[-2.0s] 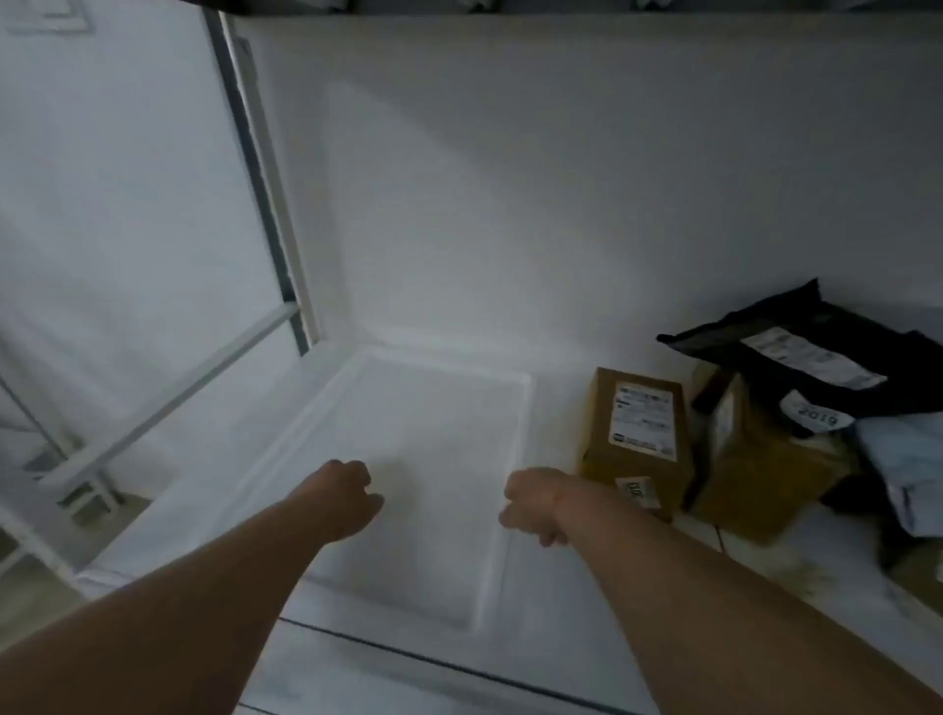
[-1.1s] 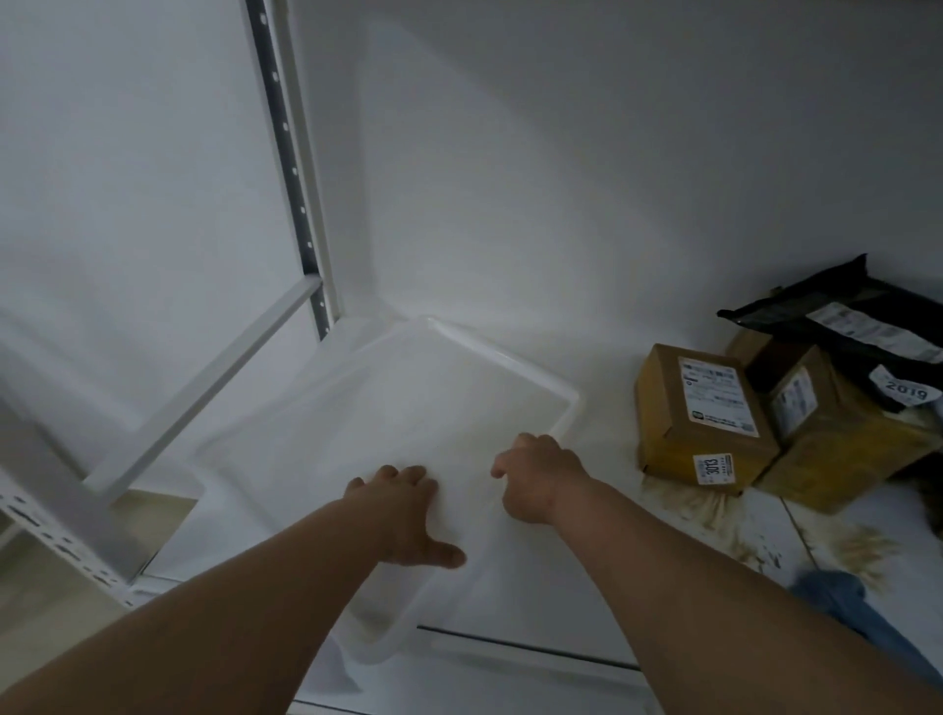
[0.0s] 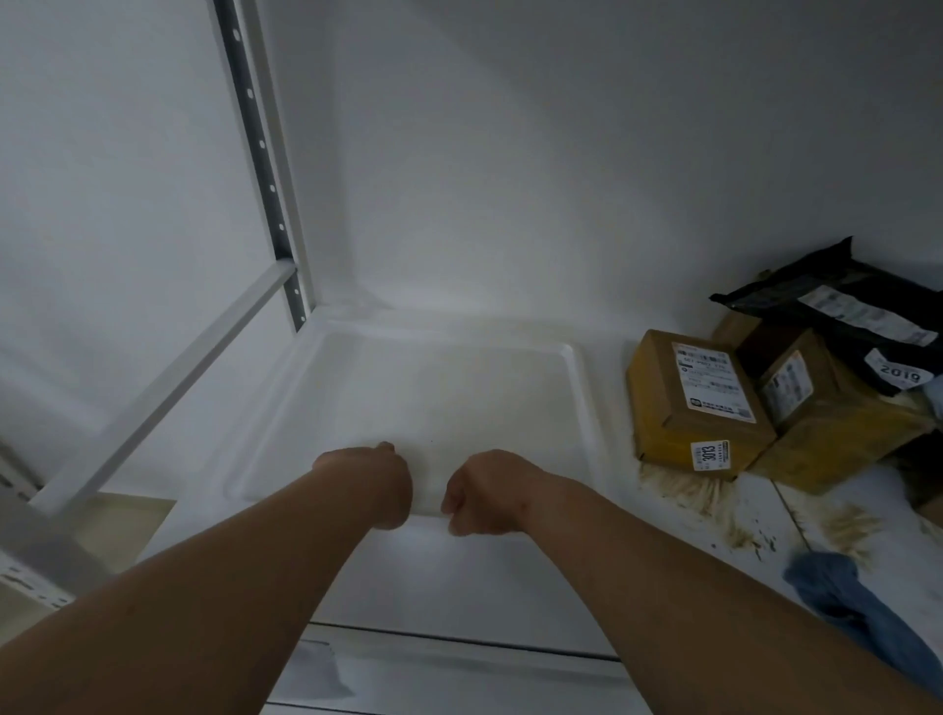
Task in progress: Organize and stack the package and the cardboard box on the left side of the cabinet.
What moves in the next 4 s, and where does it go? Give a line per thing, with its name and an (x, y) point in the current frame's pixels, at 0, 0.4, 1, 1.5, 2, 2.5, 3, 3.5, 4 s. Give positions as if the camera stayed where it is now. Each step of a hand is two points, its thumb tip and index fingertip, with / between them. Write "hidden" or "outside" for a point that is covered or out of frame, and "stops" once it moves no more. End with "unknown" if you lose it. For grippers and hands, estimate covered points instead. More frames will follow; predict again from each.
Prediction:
white plastic tray: (420, 416) (419, 413) (408, 412) (384, 390) stops
light grey plastic mailer bag: (936, 395) (936, 395) (936, 395) (936, 395) (936, 395) outside outside outside (917, 281)
black plastic mailer bag: (852, 314) (852, 314) (852, 314) (852, 314) (852, 314) (882, 311) (910, 291) (893, 308) (893, 308)
left hand: (377, 502)/(379, 461) (447, 477)/(421, 449) (452, 519)/(421, 494) (529, 436)/(512, 455) (759, 343)/(749, 364) outside outside/(940, 350) outside outside
right hand: (454, 520)/(442, 501) (463, 504)/(462, 488) (489, 535)/(496, 516) (546, 456)/(550, 463) (810, 349)/(793, 349) outside outside outside outside

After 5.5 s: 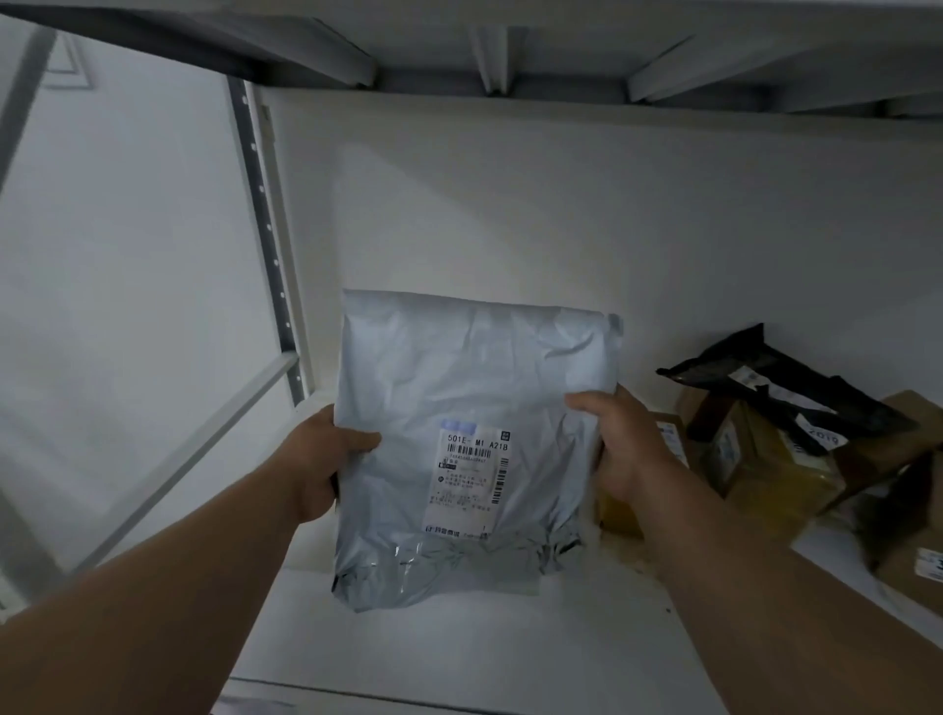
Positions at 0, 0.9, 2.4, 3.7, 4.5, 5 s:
light grey plastic mailer bag: (469, 442) (464, 446) (372, 472) (367, 484) (309, 474) (309, 474)
black plastic mailer bag: (774, 386) (774, 386) (774, 386) (774, 386) (774, 386) (823, 377)
left hand: (385, 437)/(384, 413) (376, 370)/(374, 385) (255, 468)/(263, 430) (349, 517)/(338, 443) (565, 434)/(554, 452) (694, 426)/(688, 450)
right hand: (556, 398)/(559, 384) (599, 316)/(563, 348) (409, 463)/(437, 416) (373, 500)/(412, 456) (601, 411)/(592, 419) (788, 429)/(797, 396)

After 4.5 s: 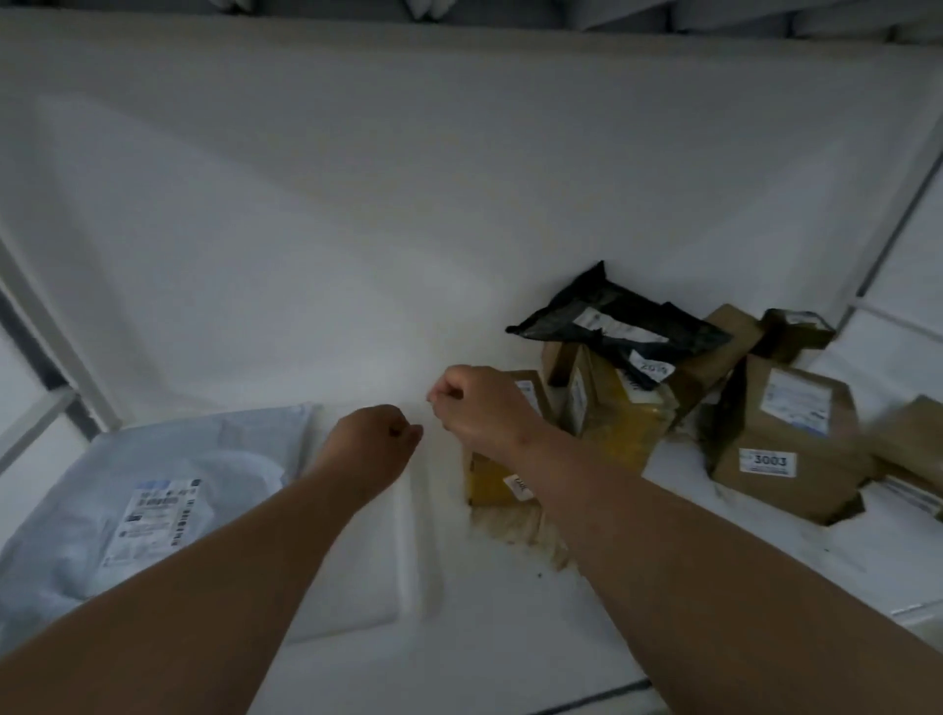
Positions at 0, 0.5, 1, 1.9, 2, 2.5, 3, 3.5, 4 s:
black plastic mailer bag: (619, 324) (597, 322) (487, 302) (410, 351) (428, 355) (477, 430) (515, 445) (538, 431) (447, 379)
left hand: (410, 425)/(402, 448) (542, 386)/(540, 412) (584, 298)/(572, 323) (401, 416)/(427, 375) (376, 412)/(411, 387) (367, 431)/(392, 425) (440, 458)/(433, 431) (420, 415)/(421, 406) (481, 381)/(491, 368)
right hand: (439, 394)/(432, 404) (628, 369)/(634, 333) (626, 315)/(604, 303) (529, 376)/(517, 385) (531, 386)/(512, 382) (573, 447)/(548, 401) (641, 421)/(622, 384) (689, 365)/(663, 361) (534, 505)/(481, 476)

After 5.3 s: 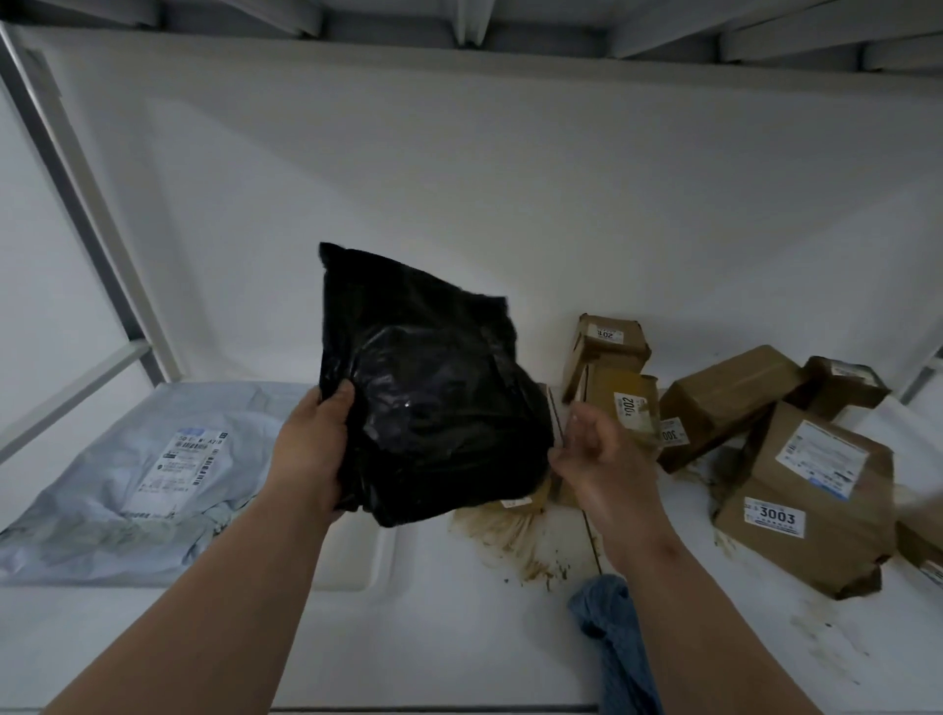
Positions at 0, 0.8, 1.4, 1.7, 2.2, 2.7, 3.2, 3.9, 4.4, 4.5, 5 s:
black plastic mailer bag: (430, 391) (507, 412) (497, 435) (474, 442) (459, 436) (427, 425) (365, 451) (326, 447) stops
left hand: (351, 377)/(368, 367) (401, 391)/(397, 391) (390, 421)/(401, 416) (370, 412)/(379, 412) (367, 476)/(369, 428) (319, 462)/(320, 410) (253, 474)/(261, 436) (195, 445)/(217, 390) (280, 468)/(281, 421) (278, 480)/(277, 432) (271, 493)/(279, 441)
right hand: (540, 448)/(554, 399) (558, 395)/(552, 373) (562, 399)/(566, 394) (519, 454)/(535, 413) (516, 438)/(524, 394) (474, 430)/(482, 399) (404, 475)/(412, 438) (354, 434)/(374, 419) (313, 489)/(344, 443) (305, 502)/(340, 452) (322, 505)/(343, 449)

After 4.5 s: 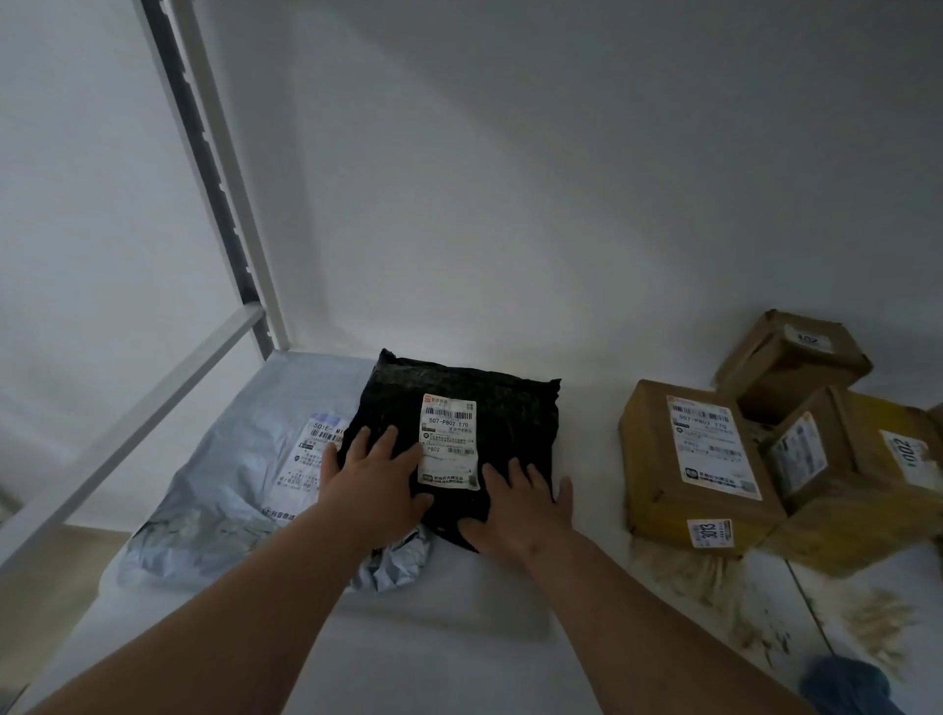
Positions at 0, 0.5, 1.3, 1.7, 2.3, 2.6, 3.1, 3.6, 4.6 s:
black plastic mailer bag: (457, 445) (454, 440) (449, 442) (430, 437) stops
left hand: (434, 490)/(424, 430) (425, 504)/(426, 440) (460, 516)/(461, 483) (533, 488)/(531, 487) (770, 472)/(793, 473) (866, 487)/(886, 494) outside outside outside
right hand: (460, 516)/(487, 455) (477, 521)/(492, 453) (496, 516)/(496, 482) (573, 500)/(566, 510) (823, 528)/(817, 549) (941, 551)/outside outside outside outside

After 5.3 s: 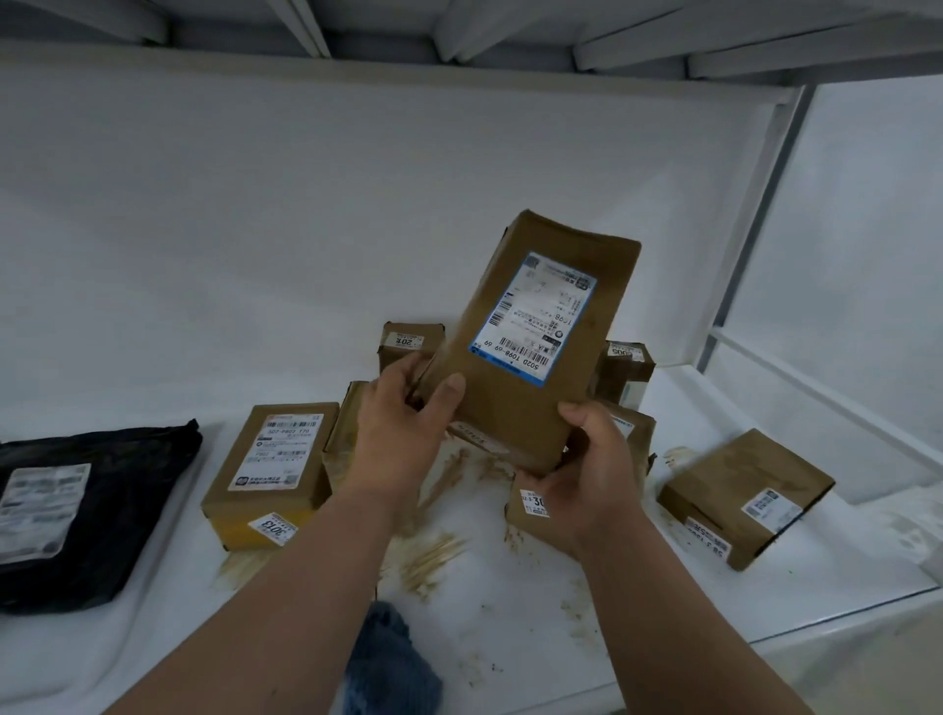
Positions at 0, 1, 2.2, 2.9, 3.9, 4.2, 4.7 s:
long cardboard box with blue-edged label: (528, 336) (355, 335) (322, 350) (330, 383) (321, 347) (336, 341) (300, 335)
left hand: (456, 372)/(422, 349) (207, 440)/(199, 384) (186, 427)/(142, 375) (137, 411)/(179, 386) (192, 401)/(215, 378) (223, 399)/(235, 370) (200, 402)/(222, 382)
right hand: (553, 409)/(548, 389) (316, 456)/(338, 399) (278, 419)/(260, 405) (304, 399)/(306, 389) (295, 429)/(325, 390) (316, 442)/(340, 400) (307, 447)/(332, 395)

